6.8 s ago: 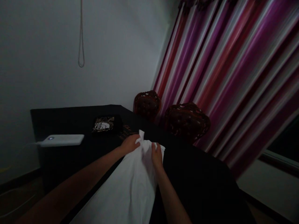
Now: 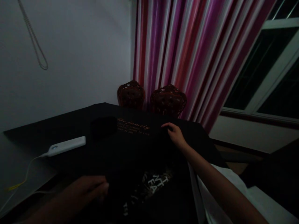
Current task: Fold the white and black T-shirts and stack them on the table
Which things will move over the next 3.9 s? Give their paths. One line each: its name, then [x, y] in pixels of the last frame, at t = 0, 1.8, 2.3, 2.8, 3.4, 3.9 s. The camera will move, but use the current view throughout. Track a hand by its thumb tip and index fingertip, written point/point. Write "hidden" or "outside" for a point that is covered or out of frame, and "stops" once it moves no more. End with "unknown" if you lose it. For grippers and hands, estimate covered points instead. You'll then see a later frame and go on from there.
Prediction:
black T-shirt with tan logo patch: [145, 184] hidden [152, 143] [154, 146] [157, 153] [155, 150]

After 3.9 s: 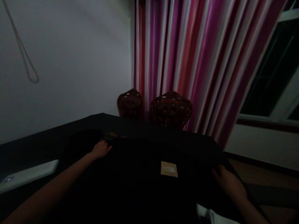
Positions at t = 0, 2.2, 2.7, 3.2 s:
black T-shirt with tan logo patch: [145, 184] [129, 186] [120, 192] [114, 192]
right hand: [214, 170]/[217, 172] [155, 121]/[156, 122] [118, 131]/[119, 133] [114, 147]/[115, 144]

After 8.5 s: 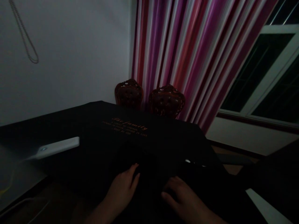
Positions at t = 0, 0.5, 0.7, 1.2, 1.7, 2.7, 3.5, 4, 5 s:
black WE11DONE T-shirt: [140, 171] [130, 174] [137, 177] [148, 162] [145, 156] [139, 161] [125, 163] [131, 161] [139, 164]
left hand: [138, 177]/[140, 167] [97, 155]/[100, 147] unknown
right hand: [163, 192]/[164, 194] [165, 152]/[164, 151] [206, 137]/[202, 135] [184, 112]/[186, 111] [176, 145]/[180, 148] unknown

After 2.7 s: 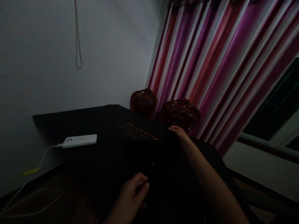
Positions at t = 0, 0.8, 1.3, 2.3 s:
black WE11DONE T-shirt: [154, 171] [135, 170] [142, 170] [150, 174]
left hand: [147, 184]/[147, 184] [129, 147]/[123, 154] unknown

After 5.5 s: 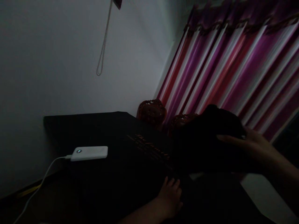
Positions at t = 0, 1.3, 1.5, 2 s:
white garment: hidden [143, 133] [164, 123] hidden
left hand: [186, 206]/[184, 194] [182, 197]/[186, 184] [185, 197]/[189, 188] [183, 187]/[187, 186]

